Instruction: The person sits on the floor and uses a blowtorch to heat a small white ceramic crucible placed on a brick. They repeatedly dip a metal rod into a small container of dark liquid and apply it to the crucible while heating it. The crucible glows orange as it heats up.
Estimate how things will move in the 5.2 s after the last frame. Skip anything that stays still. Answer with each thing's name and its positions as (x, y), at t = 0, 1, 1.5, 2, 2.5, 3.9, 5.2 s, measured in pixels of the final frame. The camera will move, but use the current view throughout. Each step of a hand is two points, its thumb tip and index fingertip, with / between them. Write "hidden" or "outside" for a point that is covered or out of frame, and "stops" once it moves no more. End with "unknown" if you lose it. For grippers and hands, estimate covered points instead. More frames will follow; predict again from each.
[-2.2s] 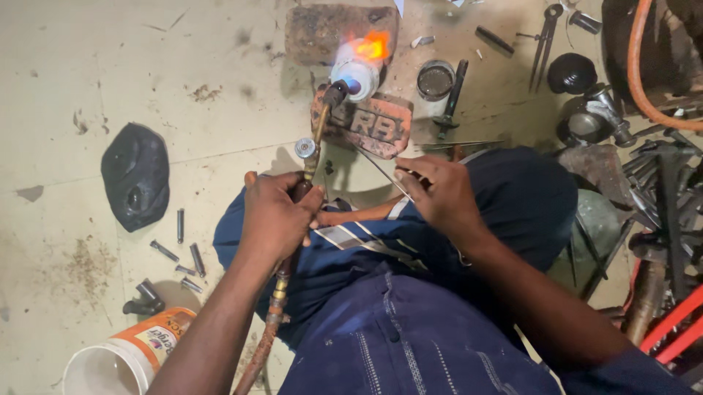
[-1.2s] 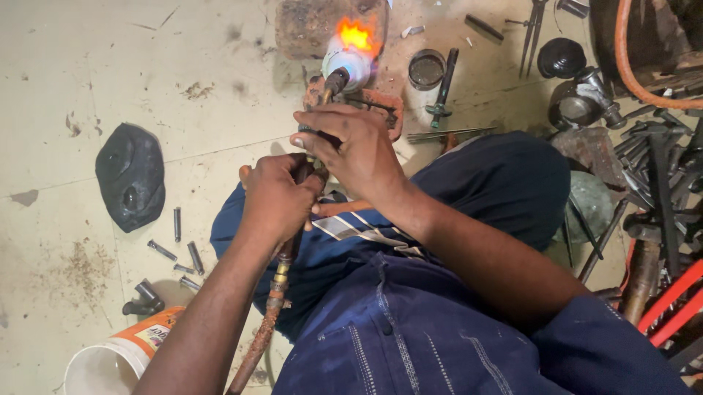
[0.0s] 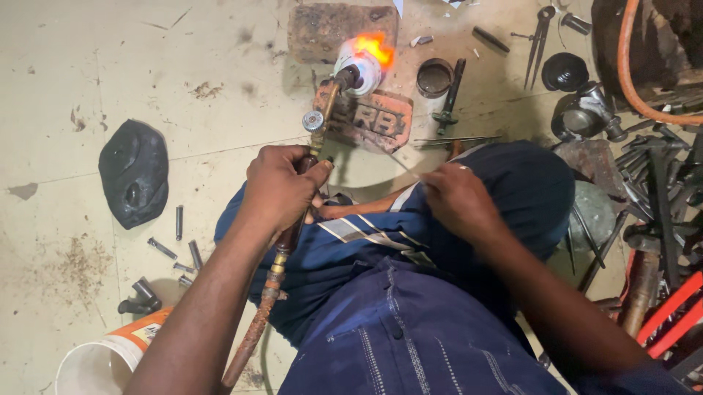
brass blowtorch with hose: (312, 154) (308, 136) (305, 134) (303, 134) stops
long thin metal rod: (413, 173) (465, 59) (461, 64) (461, 65) (459, 70) (502, 60) (480, 67)
left hand: (328, 166)/(320, 183) (318, 150)/(313, 169) (315, 145)/(310, 167) (314, 145)/(309, 166) (314, 145)/(309, 168) (303, 149)/(298, 170) (307, 149)/(303, 166)
right hand: (428, 189)/(425, 180) (514, 84)/(503, 74) (503, 79)/(485, 73) (501, 80)/(487, 72) (498, 82)/(484, 77) (535, 92)/(522, 69) (532, 79)/(528, 78)

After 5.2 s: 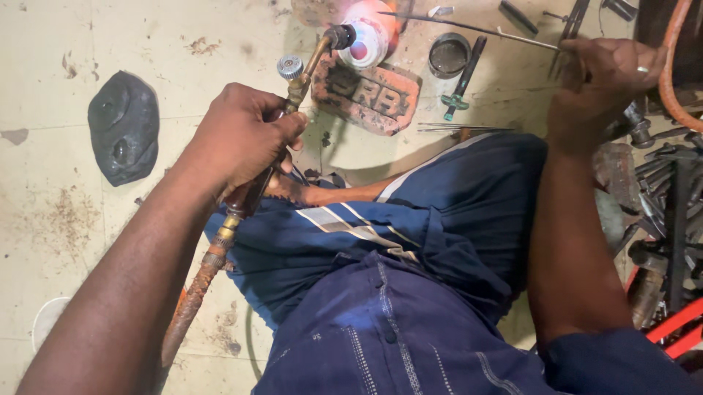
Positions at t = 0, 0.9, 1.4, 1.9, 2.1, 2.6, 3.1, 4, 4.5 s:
brass blowtorch with hose: (292, 103) (293, 101) (301, 111) (300, 123) (301, 122) (295, 124) (307, 130) (308, 127) (304, 124)
long thin metal rod: (511, 36) (517, 34) (531, 32) (518, 122) (487, 141) (485, 171) stops
left hand: (301, 121)/(296, 140) (301, 118)/(296, 139) (309, 127)/(301, 150) (313, 136)/(300, 161) (313, 139)/(297, 164) (309, 138)/(303, 155) (317, 145)/(310, 163) (320, 141)/(314, 158) (312, 139)/(307, 154)
right hand: (570, 55)/(565, 53) (568, 49)/(566, 46) (575, 55)/(570, 49) (559, 152)/(555, 153) (529, 186)/(522, 169) outside outside outside outside

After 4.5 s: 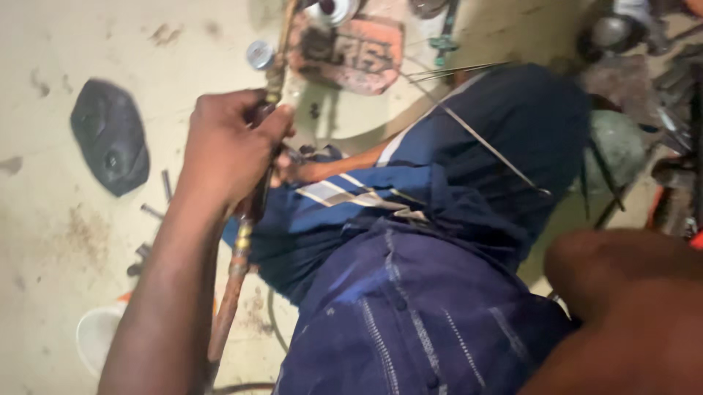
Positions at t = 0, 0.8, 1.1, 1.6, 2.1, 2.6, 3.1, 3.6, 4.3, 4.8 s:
long thin metal rod: (472, 132) (454, 118) (454, 116) outside outside stops
right hand: outside/(460, 375) (480, 167)/(485, 137) (480, 150)/(483, 140) (555, 2)/(561, 2) outside outside outside outside stops

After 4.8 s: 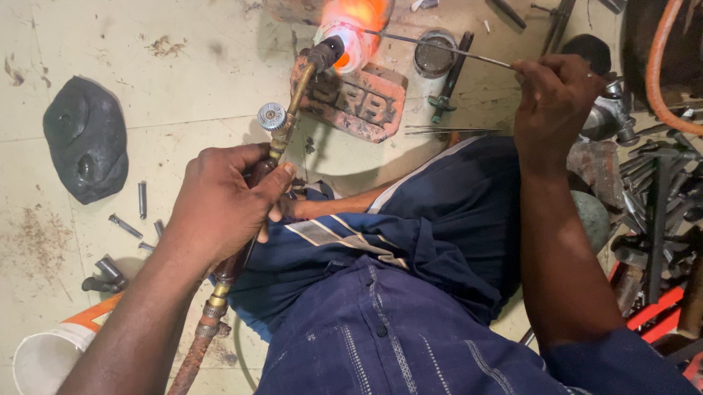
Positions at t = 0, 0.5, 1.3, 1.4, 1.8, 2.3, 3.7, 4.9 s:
brass blowtorch with hose: (275, 153) (274, 153) (267, 153) (266, 152) (263, 153) (258, 150) (261, 150) (263, 145)
long thin metal rod: (479, 57) (480, 55) (470, 47) (470, 47) (492, 40) (474, 39) (477, 30) (475, 43)
left hand: (291, 171)/(284, 189) (289, 170)/(282, 189) (283, 171)/(279, 189) (280, 170)/(274, 191) (278, 171)/(274, 189) (274, 167)/(268, 188) (275, 168)/(270, 188) (277, 161)/(272, 184)
right hand: (527, 77)/(516, 73) (523, 78)/(517, 71) (516, 70)/(506, 64) (516, 68)/(507, 64) (525, 60)/(522, 55) (525, 67)/(508, 52) (533, 60)/(514, 47) (524, 62)/(502, 59)

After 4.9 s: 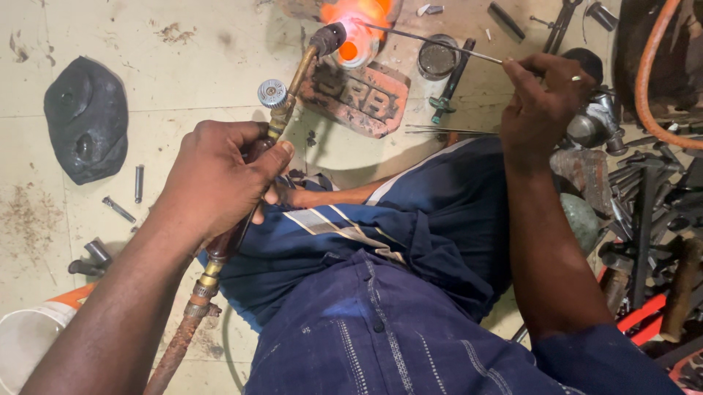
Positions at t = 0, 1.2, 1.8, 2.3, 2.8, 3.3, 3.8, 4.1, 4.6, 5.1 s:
right hand: (522, 76)/(503, 72) (528, 74)/(510, 65) (529, 86)/(508, 73) (530, 91)/(509, 75) (530, 88)/(508, 76) stops

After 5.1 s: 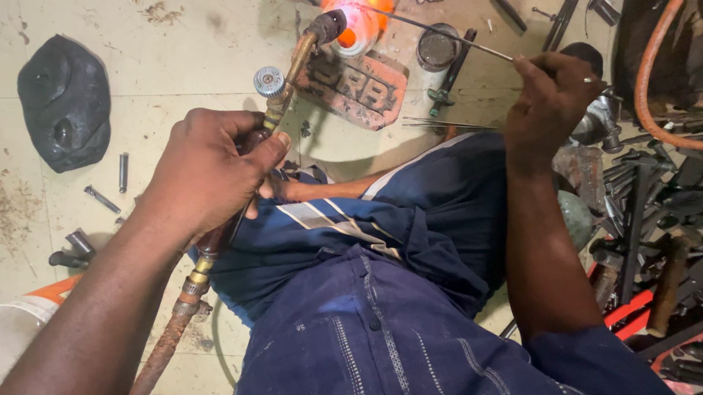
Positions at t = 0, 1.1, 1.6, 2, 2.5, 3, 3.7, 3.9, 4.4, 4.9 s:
long thin metal rod: (483, 48) (496, 29) (494, 17) (493, 10) (501, 2) (507, 1) outside outside outside outside
right hand: (533, 80)/(510, 66) (546, 52)/(524, 39) (544, 31)/(522, 27) (554, 23)/(526, 19) (549, 11)/(524, 11) (554, 3)/(526, 6) (553, 8)/(526, 6) (550, 9)/(523, 7) (550, 2)/(526, 1) (547, 7)/(523, 0)

